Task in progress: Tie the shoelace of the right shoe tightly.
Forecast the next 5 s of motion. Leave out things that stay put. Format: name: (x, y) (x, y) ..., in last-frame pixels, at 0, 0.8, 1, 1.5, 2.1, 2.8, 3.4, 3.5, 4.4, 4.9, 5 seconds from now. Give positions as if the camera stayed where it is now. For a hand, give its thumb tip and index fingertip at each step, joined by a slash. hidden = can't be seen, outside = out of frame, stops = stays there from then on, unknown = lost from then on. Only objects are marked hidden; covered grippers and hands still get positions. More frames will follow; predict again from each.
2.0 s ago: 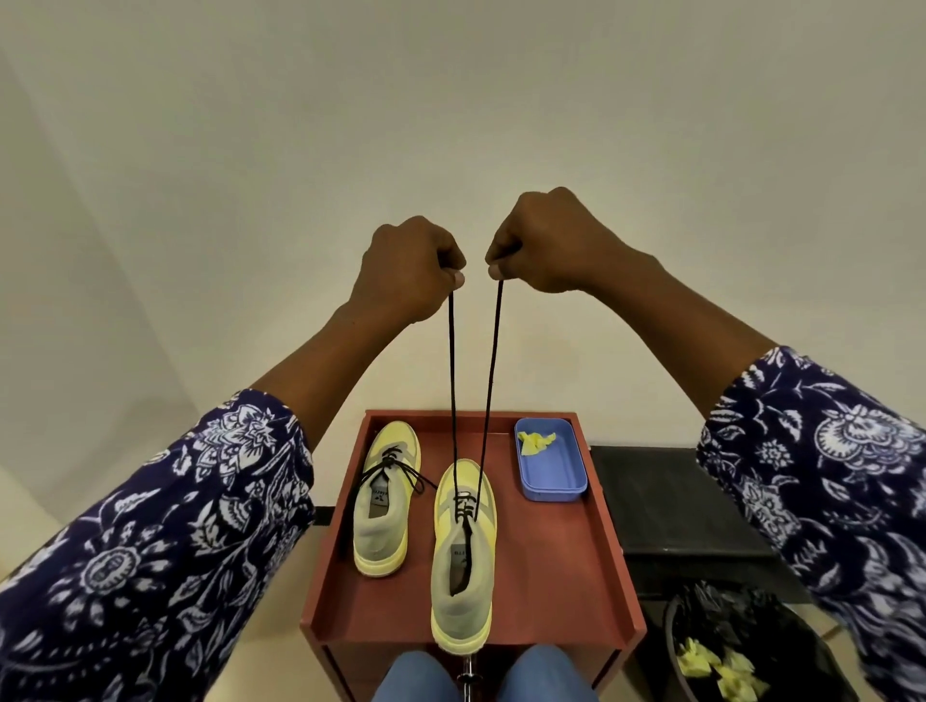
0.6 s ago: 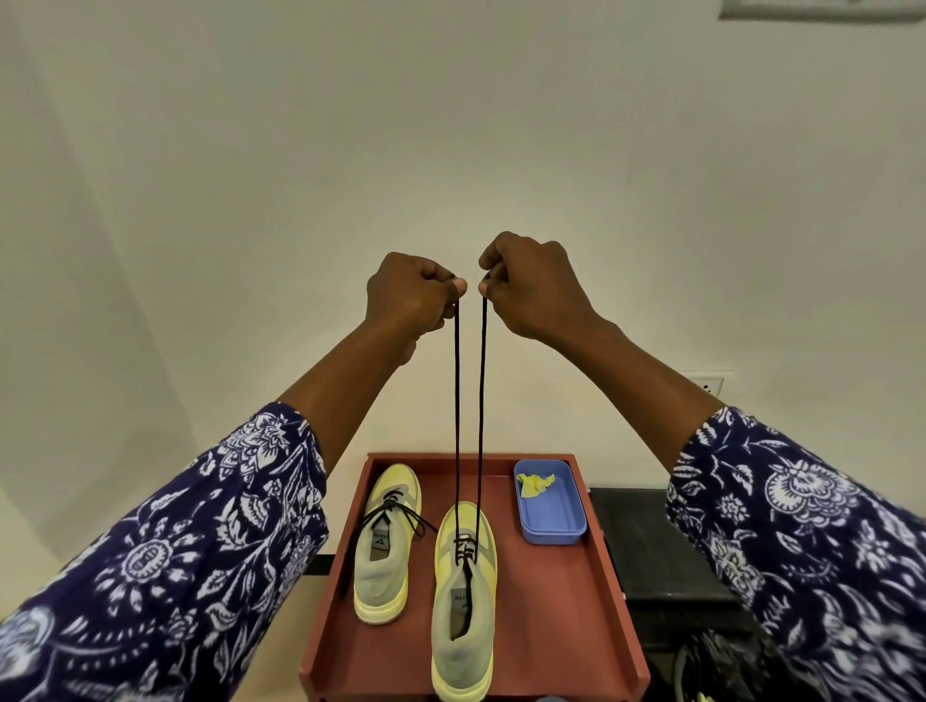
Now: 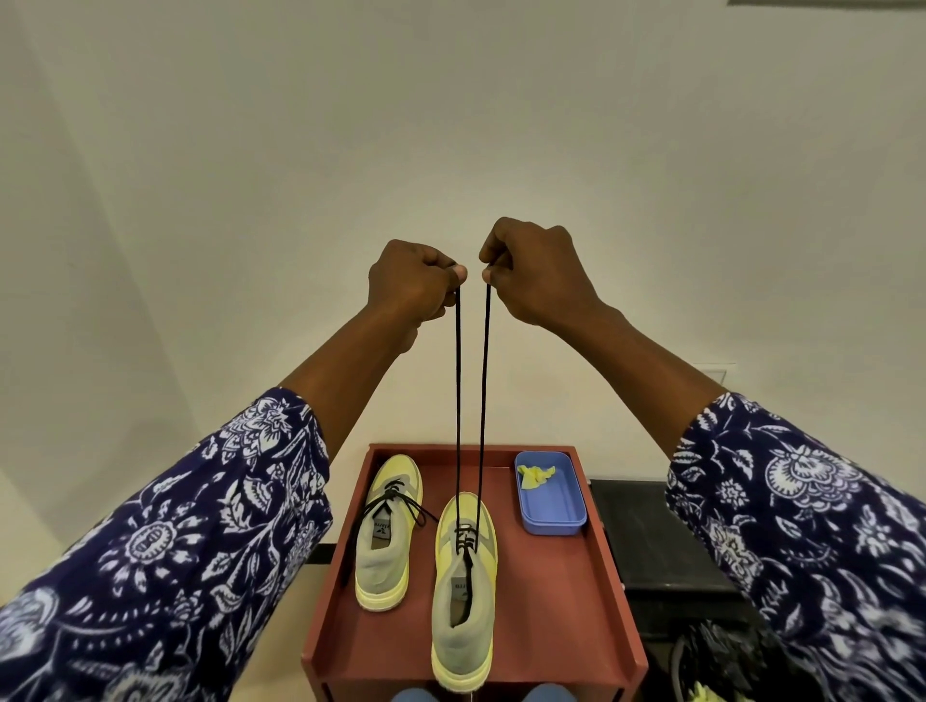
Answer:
left hand: (460, 267)/(459, 273) (460, 265)/(459, 268) (464, 264)/(462, 268) (394, 353)/(404, 357) (377, 549)/(375, 543) (455, 554)/(454, 567) (473, 540)/(483, 544) (474, 538)/(481, 545) (466, 543)/(463, 536) (458, 539)/(467, 533) (456, 538)/(464, 536)
right hand: (495, 265)/(486, 257) (495, 263)/(487, 255) (490, 263)/(483, 256) (537, 378)/(530, 375) (561, 552)/(551, 550) (492, 557)/(491, 562) (468, 519)/(460, 521) (466, 522)/(456, 523) (469, 548)/(473, 561) (481, 534)/(467, 524) (481, 535)/(466, 519)

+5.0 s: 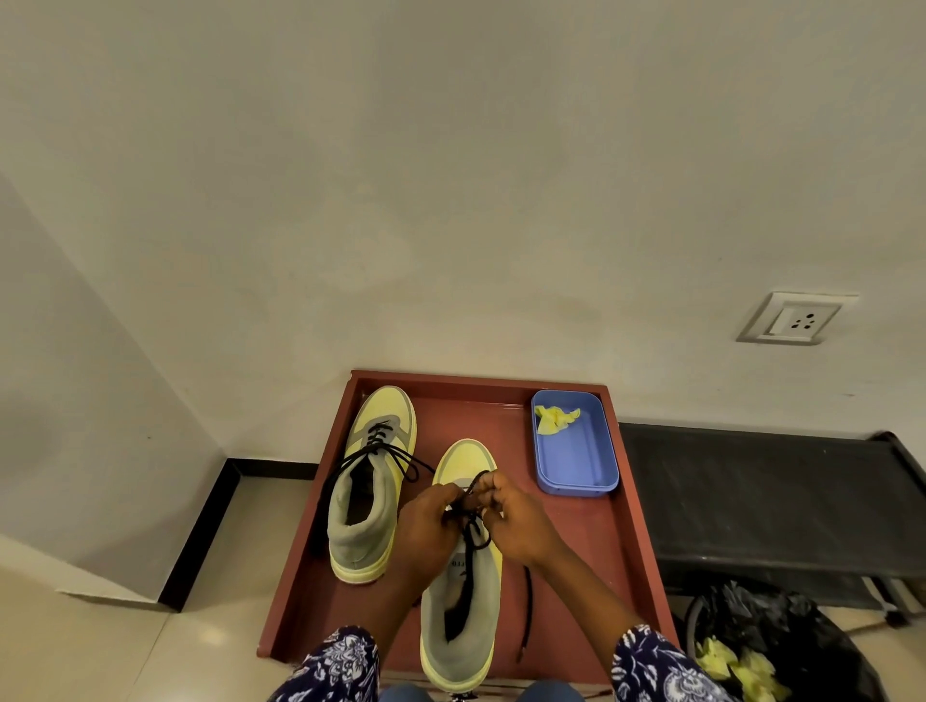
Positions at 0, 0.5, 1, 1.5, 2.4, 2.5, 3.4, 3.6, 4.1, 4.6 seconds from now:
left hand: (455, 516)/(466, 513) (454, 516)/(463, 517) (468, 516)/(456, 524) (459, 523)/(446, 530) (430, 524)/(426, 543) (427, 530)/(422, 550) (455, 525)/(466, 522) (456, 523)/(461, 523) (453, 530)/(455, 507) (446, 534)/(447, 517)
right hand: (489, 511)/(469, 489) (478, 510)/(459, 500) (481, 508)/(480, 489) (556, 454)/(541, 457) (593, 564)/(586, 553) (587, 577)/(580, 568) (491, 533)/(471, 519) (489, 528)/(477, 525) (489, 533)/(483, 533) (494, 537)/(482, 537)

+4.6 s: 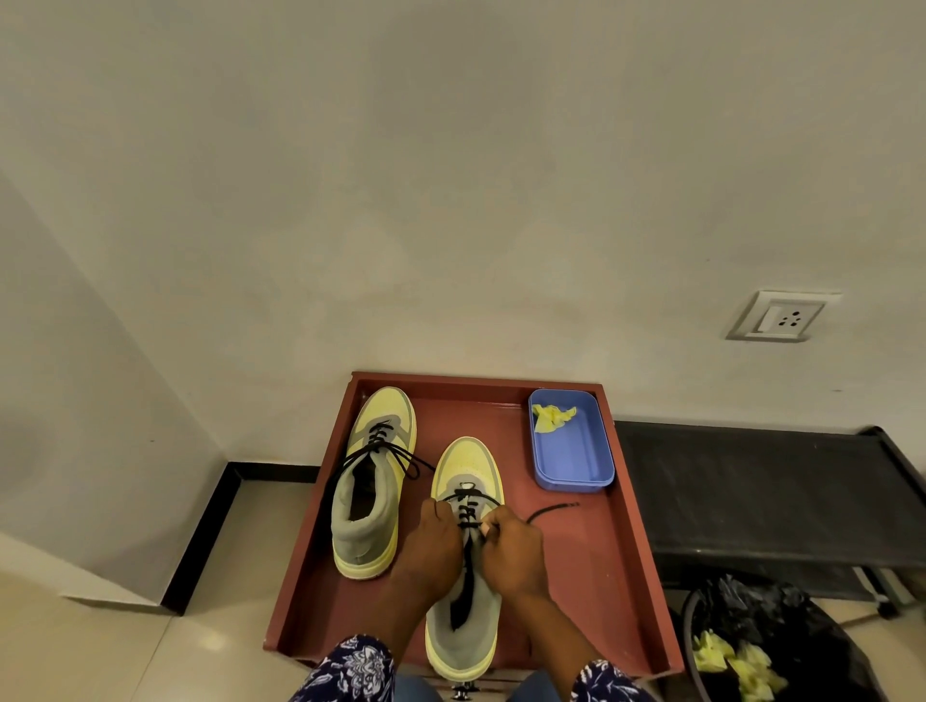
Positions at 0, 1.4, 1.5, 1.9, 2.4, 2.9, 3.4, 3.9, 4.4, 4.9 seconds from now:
left hand: (447, 528)/(447, 512) (456, 526)/(455, 517) (456, 528)/(459, 527) (450, 526)/(452, 533) (450, 525)/(450, 533) (459, 527)/(444, 519) (442, 536)/(441, 523) (407, 562)/(421, 537) (381, 614)/(389, 585) (422, 569)/(430, 577)
right hand: (493, 530)/(482, 531) (484, 530)/(473, 512) (483, 529)/(469, 517) (485, 531)/(477, 537) (491, 526)/(477, 526) (492, 528)/(478, 524) (519, 543)/(510, 534) (511, 551)/(506, 544) (508, 556)/(505, 546) (501, 553)/(490, 533)

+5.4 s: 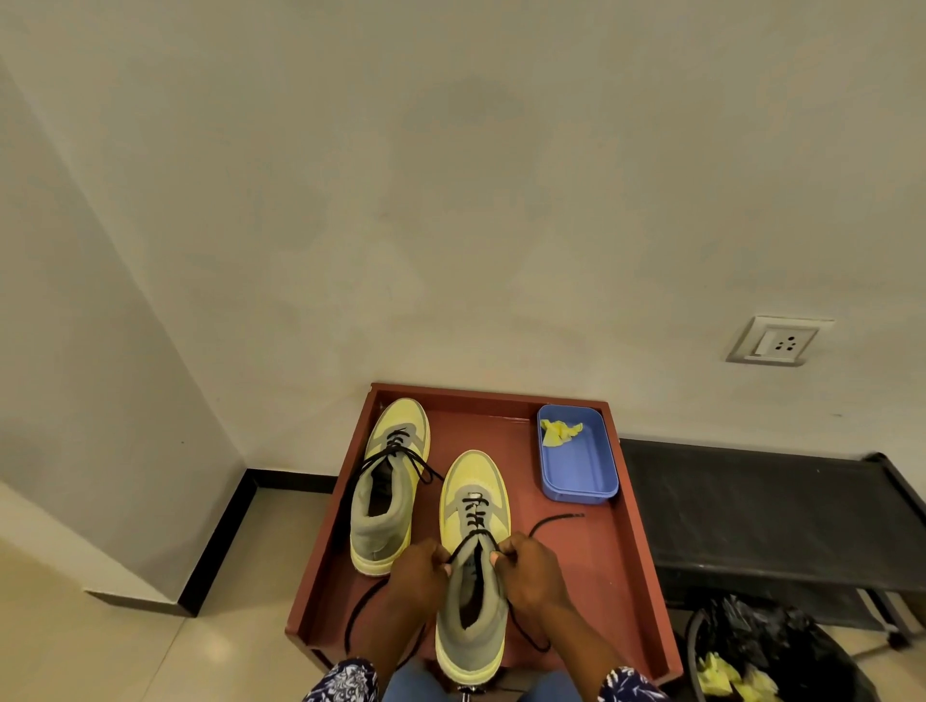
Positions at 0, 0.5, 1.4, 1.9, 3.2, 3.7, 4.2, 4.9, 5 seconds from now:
left hand: (443, 564)/(446, 566) (432, 555)/(438, 565) (455, 490)/(470, 508) (464, 510)/(478, 507) (478, 515)/(484, 515) (467, 509)/(468, 523) (472, 517)/(474, 528) (468, 520)/(466, 507) (467, 519)/(470, 515)
right hand: (492, 550)/(495, 562) (500, 558)/(501, 568) (487, 518)/(487, 537) (490, 515)/(475, 506) (480, 522)/(477, 516) (479, 527)/(476, 517) (483, 524)/(474, 516) stops

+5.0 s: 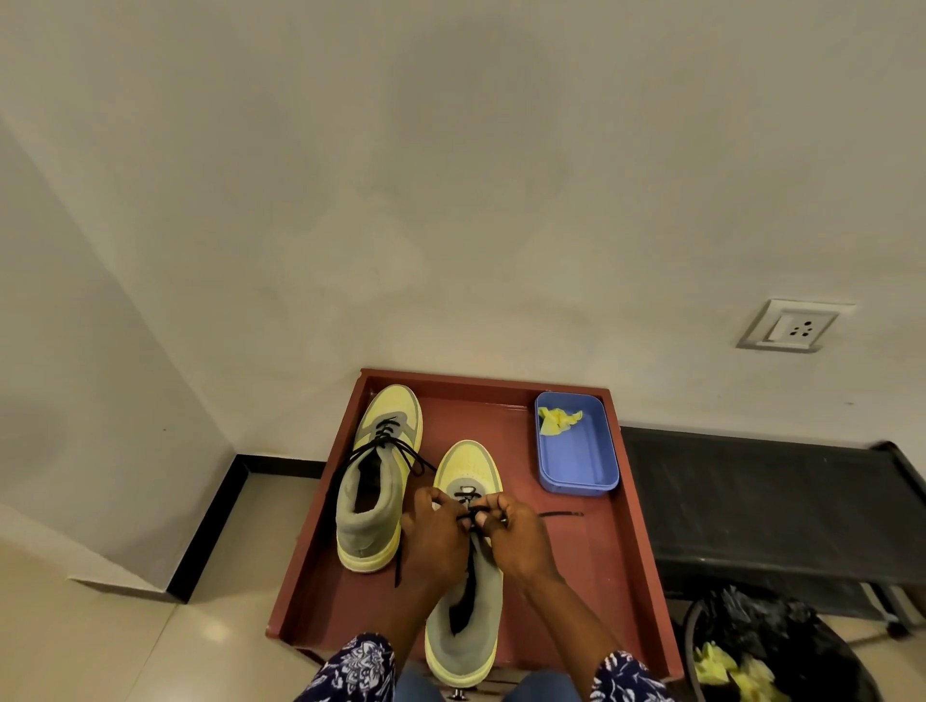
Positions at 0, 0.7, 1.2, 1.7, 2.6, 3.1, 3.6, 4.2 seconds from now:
left hand: (460, 515)/(463, 510) (469, 517)/(468, 507) (463, 529)/(460, 514) (432, 529)/(434, 535) (431, 526)/(431, 528) (428, 522)/(432, 522) (420, 522)/(428, 520) (414, 526)/(425, 523)
right hand: (479, 515)/(468, 507) (481, 513)/(470, 508) (482, 514)/(472, 510) (510, 526)/(501, 520) (495, 530)/(495, 535) (530, 507)/(531, 524) (530, 510)/(539, 525) (522, 517)/(538, 535)

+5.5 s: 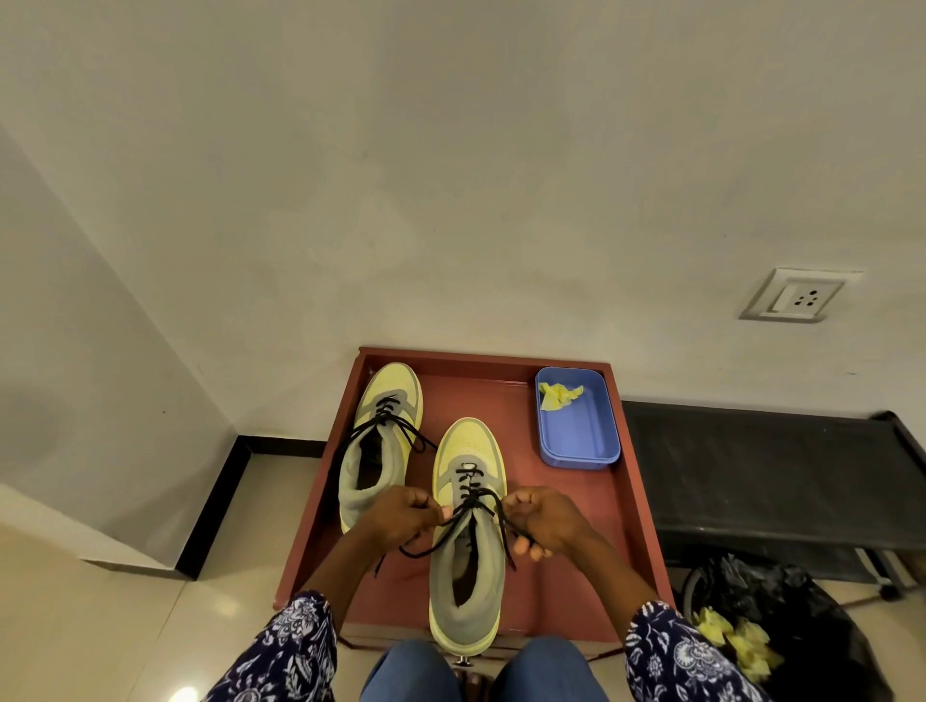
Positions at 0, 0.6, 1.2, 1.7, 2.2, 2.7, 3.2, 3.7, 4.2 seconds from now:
left hand: (450, 511)/(438, 524) (459, 502)/(458, 506) (450, 495)/(449, 508) (441, 493)/(444, 501) (446, 502)/(448, 504) (465, 508)/(468, 494) (452, 513)/(459, 504) (439, 520)/(443, 529) (459, 547)/(437, 522)
right hand: (505, 506)/(498, 517) (482, 507)/(481, 509) (494, 497)/(485, 497) (494, 501)/(485, 496) (494, 505)/(482, 504) (489, 494)/(474, 468) (473, 511)/(477, 482) (472, 528)/(490, 503) (476, 540)/(497, 532)

